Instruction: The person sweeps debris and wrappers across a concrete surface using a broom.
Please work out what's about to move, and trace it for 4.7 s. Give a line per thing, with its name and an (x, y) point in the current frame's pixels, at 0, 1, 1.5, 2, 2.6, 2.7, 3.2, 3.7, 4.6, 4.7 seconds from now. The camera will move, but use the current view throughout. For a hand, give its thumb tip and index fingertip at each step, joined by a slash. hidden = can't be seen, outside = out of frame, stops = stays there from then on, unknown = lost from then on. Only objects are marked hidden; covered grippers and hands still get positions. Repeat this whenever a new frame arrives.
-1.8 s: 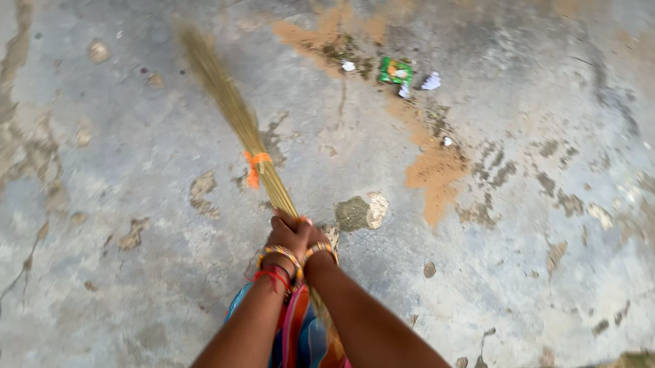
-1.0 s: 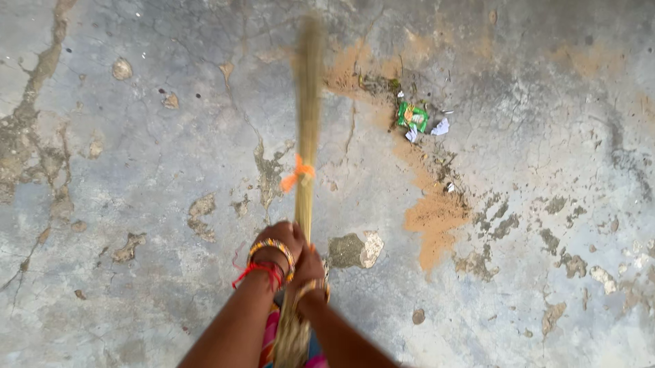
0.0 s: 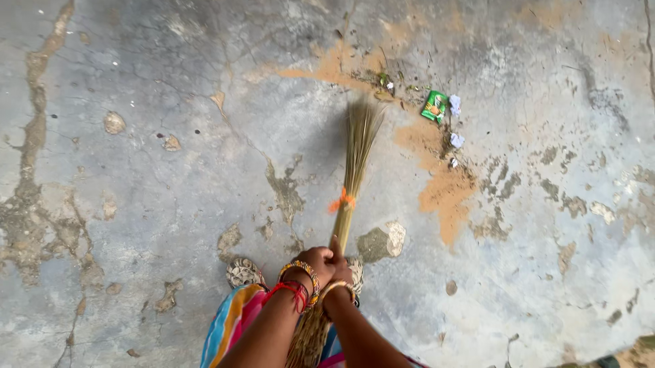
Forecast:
straw broom with orange ties: (348, 199) (269, 196) (281, 143) (363, 176) (346, 161) (373, 167) (329, 127) (372, 99) (284, 51) (290, 59)
pile of sand and leaf debris: (381, 82) (381, 82) (381, 82) (398, 91) (426, 69) (426, 68) (444, 125) stops
left hand: (333, 266)/(332, 259) (290, 260)/(279, 258) (296, 205)/(287, 206) (337, 229)/(328, 227) (338, 194)/(325, 196) (342, 195)/(328, 198) (339, 178)/(325, 180) (345, 155)/(330, 169) (292, 117)/(275, 120) (286, 119)/(269, 126)
right hand: (325, 261)/(335, 240) (298, 284)/(289, 243) (289, 221)/(293, 201) (335, 226)/(350, 211) (326, 216)/(338, 198) (336, 212)/(355, 194) (323, 183)/(328, 179) (339, 164)/(350, 146) (276, 116)/(282, 96) (279, 120)/(286, 98)

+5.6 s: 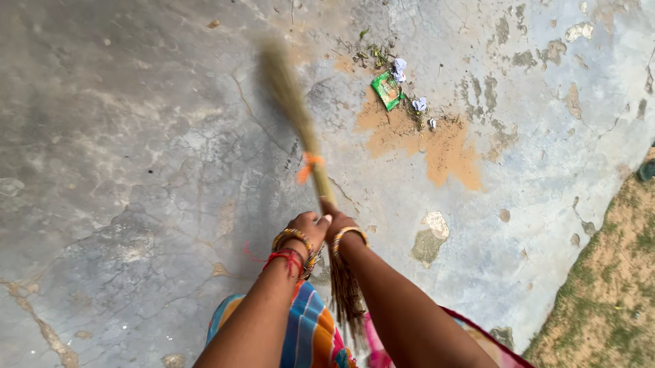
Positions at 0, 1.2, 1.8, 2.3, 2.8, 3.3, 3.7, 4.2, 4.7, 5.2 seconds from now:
straw broom with orange ties: (314, 160) (309, 92) (338, 89) (261, 102) (341, 56) (358, 58) (366, 31) (380, 28) outside outside
left hand: (329, 217)/(317, 221) (325, 180)/(313, 188) (299, 145)/(290, 152) (281, 156)/(272, 161) (313, 121)/(304, 129) (337, 92)/(322, 102) (363, 78)/(353, 87) (336, 81)/(321, 92) (274, 55)/(270, 65) outside/(281, 10)
right hand: (321, 220)/(324, 196) (312, 182)/(314, 150) (307, 164)/(319, 136) (298, 170)/(284, 149) (311, 135)/(326, 107) (345, 121)/(351, 97) (350, 110)/(357, 90) (353, 88)/(363, 65) (280, 45)/(270, 33) (309, 18)/(327, 4)

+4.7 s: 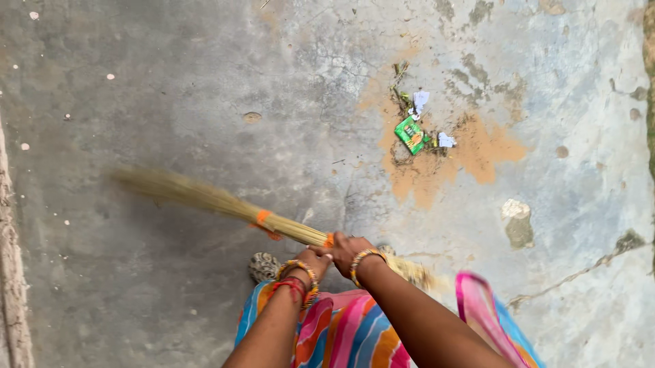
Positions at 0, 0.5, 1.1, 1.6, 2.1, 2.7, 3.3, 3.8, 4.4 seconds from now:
straw broom with orange ties: (263, 218) (333, 140) (185, 233) (306, 111) (246, 65) (315, 51) (144, 95) outside (159, 22)
left hand: (332, 256)/(328, 255) (314, 213)/(307, 218) (251, 241)/(251, 241) (290, 175)/(289, 180) (282, 148)/(275, 149) (240, 118)/(238, 121) (207, 114)/(209, 117) (217, 60)/(214, 50) (232, 45)/(209, 47)
right hand: (340, 257)/(321, 249) (337, 214)/(335, 184) (261, 234)/(251, 224) (331, 173)/(327, 145) (293, 146)/(281, 124) (310, 110)/(318, 88) (225, 126)/(225, 107) (257, 66)/(260, 42) (234, 67)/(231, 60)

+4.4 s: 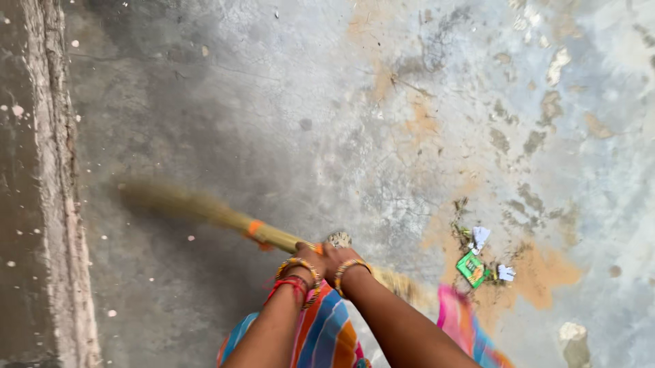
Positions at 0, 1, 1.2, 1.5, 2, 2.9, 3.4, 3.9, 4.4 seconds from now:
straw broom with orange ties: (254, 228) (396, 174) (360, 218) (396, 205) (422, 321) (408, 277) (402, 267) (409, 328) (438, 289)
green snack wrapper: (473, 269) (473, 269) (473, 269) (473, 269) (473, 269) (473, 269) (489, 220) (497, 162) (497, 162)
pile of sand and leaf debris: (492, 288) (492, 288) (492, 288) (492, 288) (492, 288) (492, 288) (483, 260) (476, 180) (476, 180)
left hand: (327, 255)/(300, 246) (383, 220)/(379, 213) (384, 233)/(380, 226) (357, 255)/(356, 242) (343, 275)/(348, 258) (342, 277)/(342, 271) (336, 287)/(340, 273) (347, 287)/(349, 274) (364, 303)/(367, 288)
right hand: (327, 272)/(320, 256) (410, 259)/(406, 230) (414, 293)/(387, 265) (393, 291)/(391, 248) (348, 302)/(373, 341) (325, 294)/(359, 312) (342, 295)/(366, 299) (351, 324)/(359, 333) (366, 316)/(394, 325)

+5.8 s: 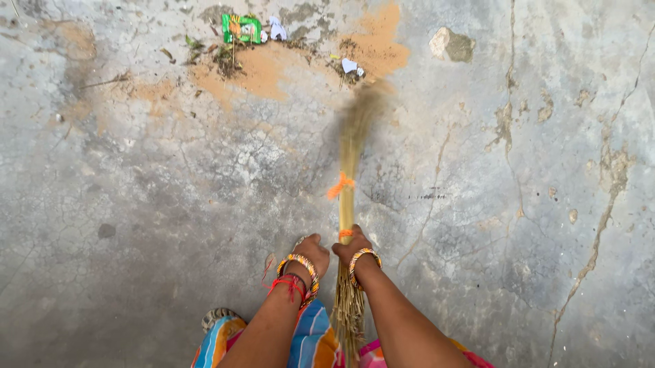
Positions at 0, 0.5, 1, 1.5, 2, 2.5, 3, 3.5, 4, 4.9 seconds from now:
straw broom with orange ties: (347, 181) (352, 194) (345, 196) (303, 169) (254, 215) (247, 228) (321, 231) (317, 193) (320, 174) (379, 172)
left hand: (322, 250)/(318, 244) (321, 244)/(316, 230) (305, 266)/(307, 256) (268, 269)/(266, 254) (240, 275)/(236, 272) (238, 281)/(231, 282) (261, 287)/(258, 286) (289, 272)/(286, 261) (305, 258)/(301, 254) (344, 229)/(339, 227)
right hand: (335, 249)/(350, 232) (330, 249)/(344, 239) (315, 260)/(334, 248) (281, 236)/(304, 219) (259, 268)/(263, 266) (262, 273)/(250, 276) (288, 275)/(291, 275) (305, 255)/(302, 253) (309, 244)/(333, 219) (353, 240)/(371, 225)

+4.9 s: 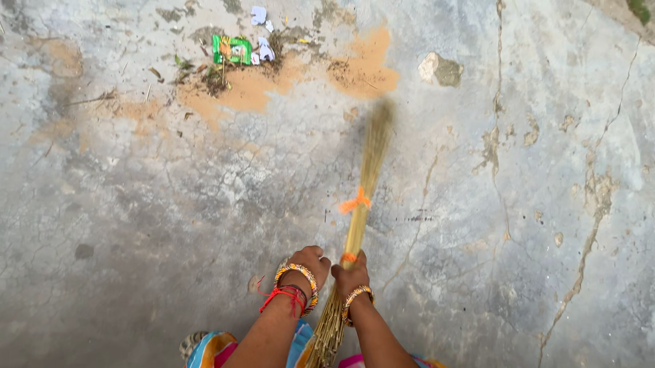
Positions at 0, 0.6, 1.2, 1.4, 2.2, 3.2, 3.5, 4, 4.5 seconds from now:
straw broom with orange ties: (362, 199) (345, 174) (316, 164) (356, 160) (363, 132) (352, 124) (329, 98) (362, 103) (412, 90)
left hand: (324, 259)/(320, 256) (320, 248)/(318, 241) (317, 245)/(316, 249) (325, 235)/(324, 234) (303, 186)/(306, 190) (330, 173)/(331, 176) (344, 161)/(343, 166) (384, 146)/(376, 152) (394, 142)/(392, 146)
right hand: (334, 268)/(353, 253) (332, 255)/(359, 229) (320, 241)/(338, 213) (338, 238)/(363, 214) (338, 202)/(358, 185) (337, 183)/(353, 170) (347, 172)/(363, 145) (372, 157)/(376, 138) (397, 139)/(414, 129)

